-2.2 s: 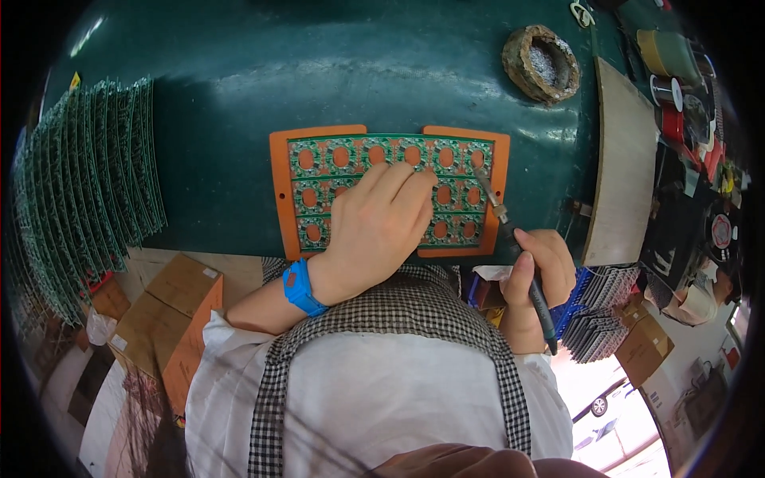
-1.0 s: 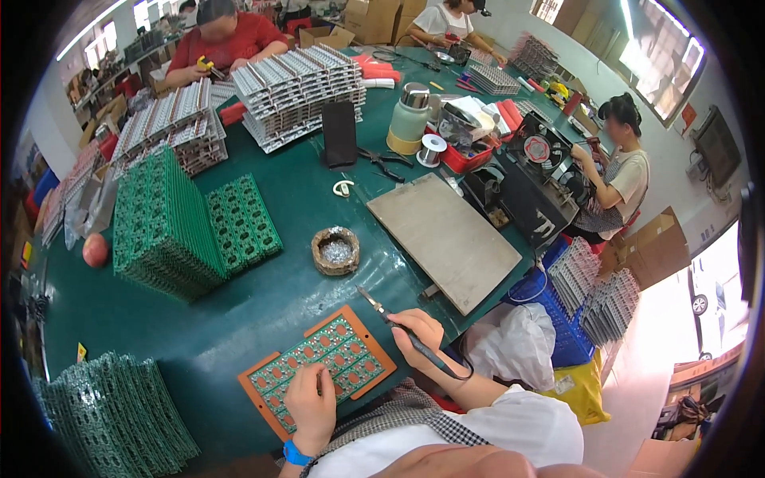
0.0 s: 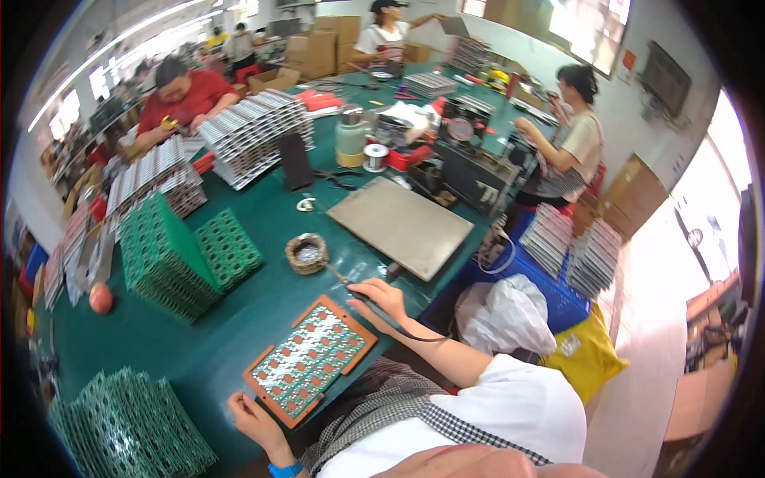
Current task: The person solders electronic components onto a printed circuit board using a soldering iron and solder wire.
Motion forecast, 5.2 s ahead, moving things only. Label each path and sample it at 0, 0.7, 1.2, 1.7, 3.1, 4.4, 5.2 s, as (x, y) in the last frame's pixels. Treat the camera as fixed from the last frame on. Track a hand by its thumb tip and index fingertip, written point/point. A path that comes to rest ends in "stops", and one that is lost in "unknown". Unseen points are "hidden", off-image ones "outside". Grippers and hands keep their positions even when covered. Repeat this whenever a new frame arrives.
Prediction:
soldering iron: (362, 299) (378, 269) (381, 317) (391, 342) (403, 346) (393, 348) (371, 330)
thin solder wire: hidden hidden (319, 366) (331, 352) (346, 356) (332, 357) (314, 340)
left hand: (244, 396)/(243, 394) (251, 400)/(251, 400) (314, 378)/(310, 372) (327, 365)/(322, 357) (343, 371)/(339, 361) (330, 373)/(326, 363) (314, 355)/(309, 347)
right hand: (351, 301)/(352, 287) (361, 264)/(363, 256) (380, 318)/(377, 310) (392, 336)/(389, 335) (401, 340)/(399, 341) (392, 343)/(390, 343) (372, 324)/(369, 324)

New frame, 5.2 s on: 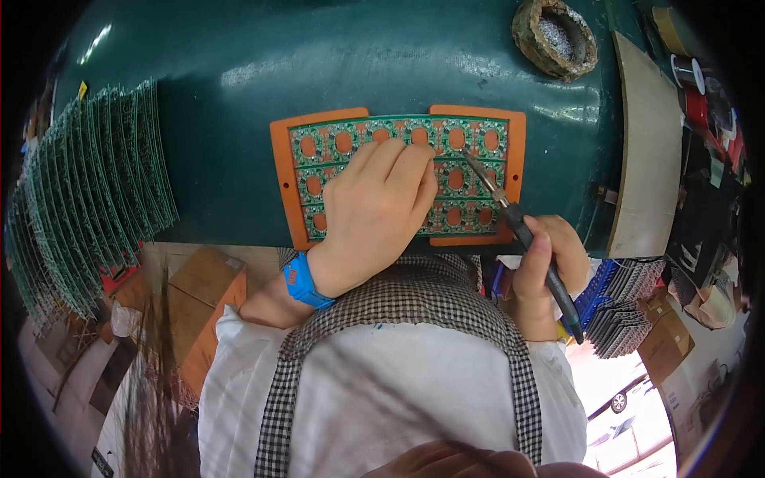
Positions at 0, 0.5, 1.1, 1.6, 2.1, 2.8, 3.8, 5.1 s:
soldering iron: (526, 237) (517, 223) (552, 222) (517, 230) (506, 221) (491, 258) (489, 285) (481, 278)
thin solder wire: (446, 152) (448, 144) (448, 147) (447, 149) (436, 130) (430, 170) (429, 208) (410, 191)
left hand: (422, 169)/(428, 158) (428, 158)/(433, 145) (413, 159)/(415, 145) (425, 166)/(430, 157) (414, 148)/(423, 138) (417, 185)/(418, 178) (413, 221)/(418, 212) (388, 200)/(394, 192)
right hand: (536, 233)/(532, 225) (522, 217)/(520, 212) (559, 231)/(566, 212) (518, 229)/(518, 216) (507, 217)/(508, 201) (496, 255)/(495, 241) (494, 282)/(496, 271) (485, 277)/(486, 262)

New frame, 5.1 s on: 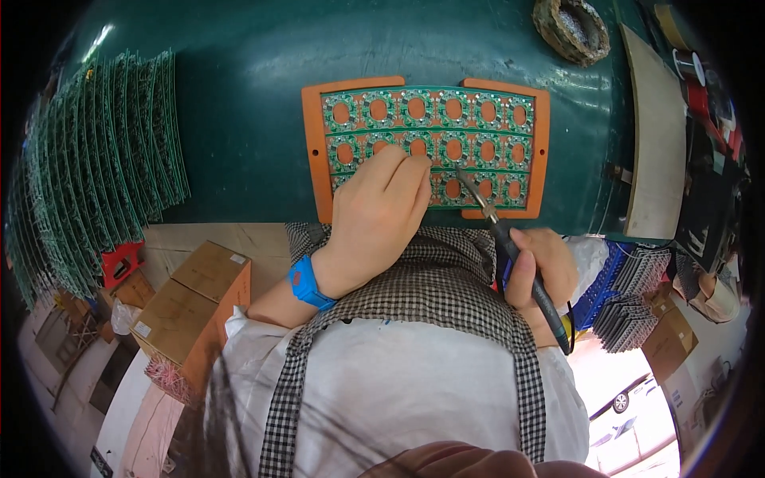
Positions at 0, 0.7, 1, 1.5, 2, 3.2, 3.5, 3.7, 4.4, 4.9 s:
soldering iron: (513, 251) (526, 216) (514, 197) (500, 184) (501, 193) (497, 226) (496, 236) (499, 261) (473, 270) (495, 263)
thin solder wire: (441, 164) (445, 127) (444, 117) (426, 103) (429, 107) (426, 143) (430, 148) (431, 178) (411, 191) (397, 185)
left hand: (418, 173)/(426, 164) (422, 142)/(424, 132) (425, 130)/(430, 117) (418, 124)/(414, 114) (413, 123)/(419, 112) (408, 158)/(412, 146) (414, 164)/(414, 156) (412, 189)/(411, 182) (399, 199)/(400, 192) (388, 195)/(384, 190)
right hand: (517, 249)/(516, 234) (533, 212)/(531, 201) (516, 192)/(517, 182) (510, 183)/(507, 168) (504, 184)/(503, 172) (506, 220)/(503, 209) (505, 231)/(502, 221) (507, 258)/(505, 243) (479, 264)/(478, 253) (503, 264)/(502, 249)

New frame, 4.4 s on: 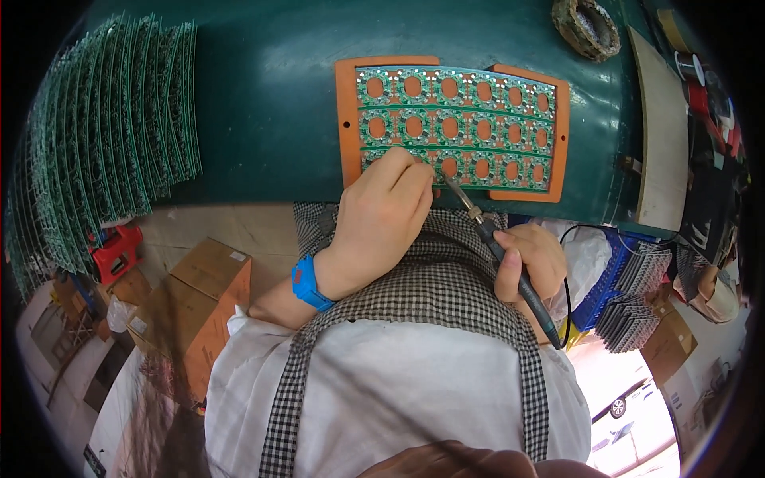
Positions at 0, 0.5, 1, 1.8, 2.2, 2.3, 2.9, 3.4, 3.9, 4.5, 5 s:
soldering iron: (500, 252) (520, 244) (523, 219) (523, 186) (513, 174) (517, 173) (502, 173) (499, 174) (492, 206) (507, 220) (495, 204)
thin solder wire: (438, 172) (425, 164) (437, 133) (435, 104) (438, 95) (437, 95) (425, 88) (425, 94) (422, 124) (420, 143) (423, 119)
left hand: (425, 180)/(427, 172) (415, 175)/(412, 169) (420, 147)/(420, 139) (417, 124)/(414, 115) (422, 109)/(424, 95) (420, 110)/(422, 96) (411, 103)/(409, 97) (412, 109)/(411, 102) (413, 141)/(407, 136) (405, 157)/(401, 151) (415, 141)/(410, 134)
right hand: (505, 245)/(504, 235) (529, 245)/(527, 231) (530, 214)/(530, 202) (528, 180)/(524, 168) (519, 167)/(516, 156) (520, 167)/(519, 157) (508, 164)/(506, 152) (502, 166)/(503, 155) (501, 199)/(496, 189) (514, 217)/(512, 204) (499, 193)/(498, 184)

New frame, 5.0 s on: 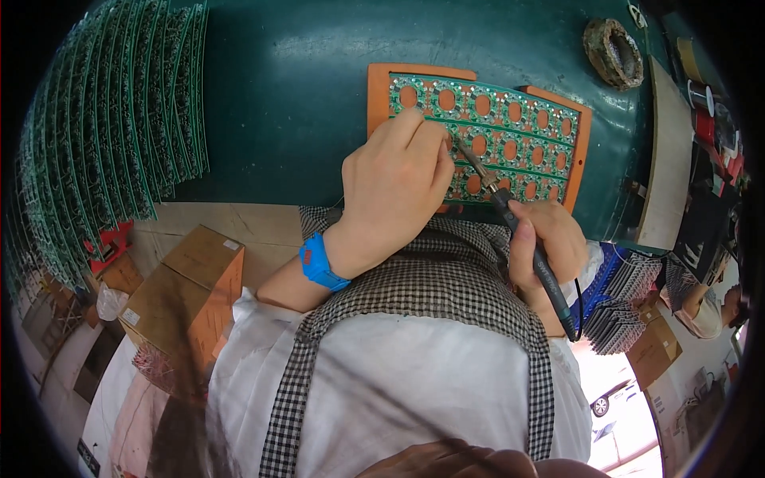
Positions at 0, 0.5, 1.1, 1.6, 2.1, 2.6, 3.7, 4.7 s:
soldering iron: (515, 225) (507, 259) (492, 266) (505, 252) (500, 262) (503, 229) (501, 189) (486, 240)
thin solder wire: (451, 133) (448, 170) (426, 183) (420, 166) (421, 157) (430, 147) (423, 96) (418, 143)
left hand: (441, 154)/(437, 147) (436, 190)/(433, 186) (413, 195)/(412, 190) (408, 178)/(402, 172) (408, 166)/(405, 158) (417, 162)/(415, 154) (406, 111)/(402, 103) (404, 164)/(396, 155)
right hand: (520, 215)/(520, 206) (514, 255)/(513, 242) (498, 260)/(497, 248) (513, 249)/(511, 239) (509, 262)/(506, 251) (505, 222)/(505, 211) (508, 180)/(506, 168) (495, 237)/(494, 225)

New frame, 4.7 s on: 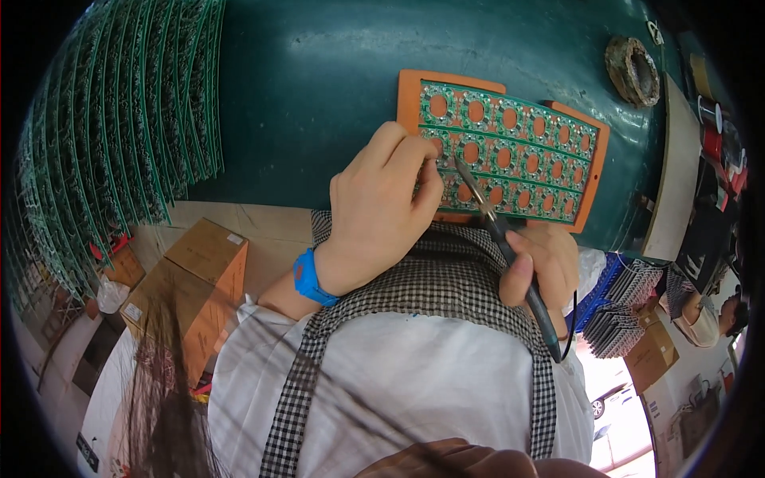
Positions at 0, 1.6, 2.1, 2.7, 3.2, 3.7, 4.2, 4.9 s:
soldering iron: (507, 250) (502, 255) (484, 241) (499, 205) (515, 193) (524, 193) (624, 147) (617, 179)
green circuit board panel: (510, 159) (510, 159) (510, 159) (510, 159) (510, 159) (510, 159) (510, 159) (525, 163)
thin solder wire: (445, 151) (404, 167) (426, 151) (426, 110) (413, 141) (397, 109) (403, 162) (413, 157)
left hand: (428, 170)/(422, 161) (402, 172)/(398, 167) (414, 163)/(411, 158) (417, 123)/(412, 113) (406, 143)/(400, 134) (401, 117)/(391, 111) (415, 160)/(397, 160) (412, 155)/(405, 159)
right hand: (516, 247)/(516, 235) (510, 243)/(505, 237) (494, 231)/(492, 222) (501, 189)/(502, 184) (512, 179)/(513, 172) (521, 180)/(522, 168) (616, 132)/(632, 115) (597, 174)/(606, 162)

